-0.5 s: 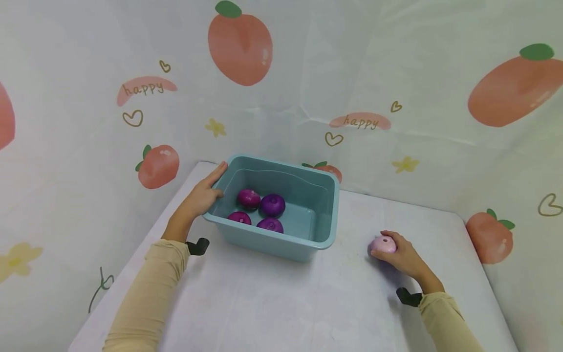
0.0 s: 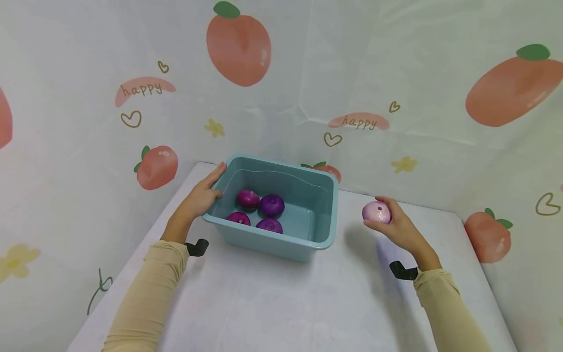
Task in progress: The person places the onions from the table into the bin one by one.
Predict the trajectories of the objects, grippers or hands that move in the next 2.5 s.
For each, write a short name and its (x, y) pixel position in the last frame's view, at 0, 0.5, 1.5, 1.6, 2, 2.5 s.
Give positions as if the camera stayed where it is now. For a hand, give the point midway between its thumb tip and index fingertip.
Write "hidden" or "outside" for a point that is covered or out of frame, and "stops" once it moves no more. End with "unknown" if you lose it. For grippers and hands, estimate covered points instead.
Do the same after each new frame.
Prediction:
pale purple onion: (376, 213) (357, 173) (264, 167) (259, 172) (252, 193) (254, 199)
right hand: (371, 210) (349, 172) (257, 165) (253, 169) (246, 191) (248, 198)

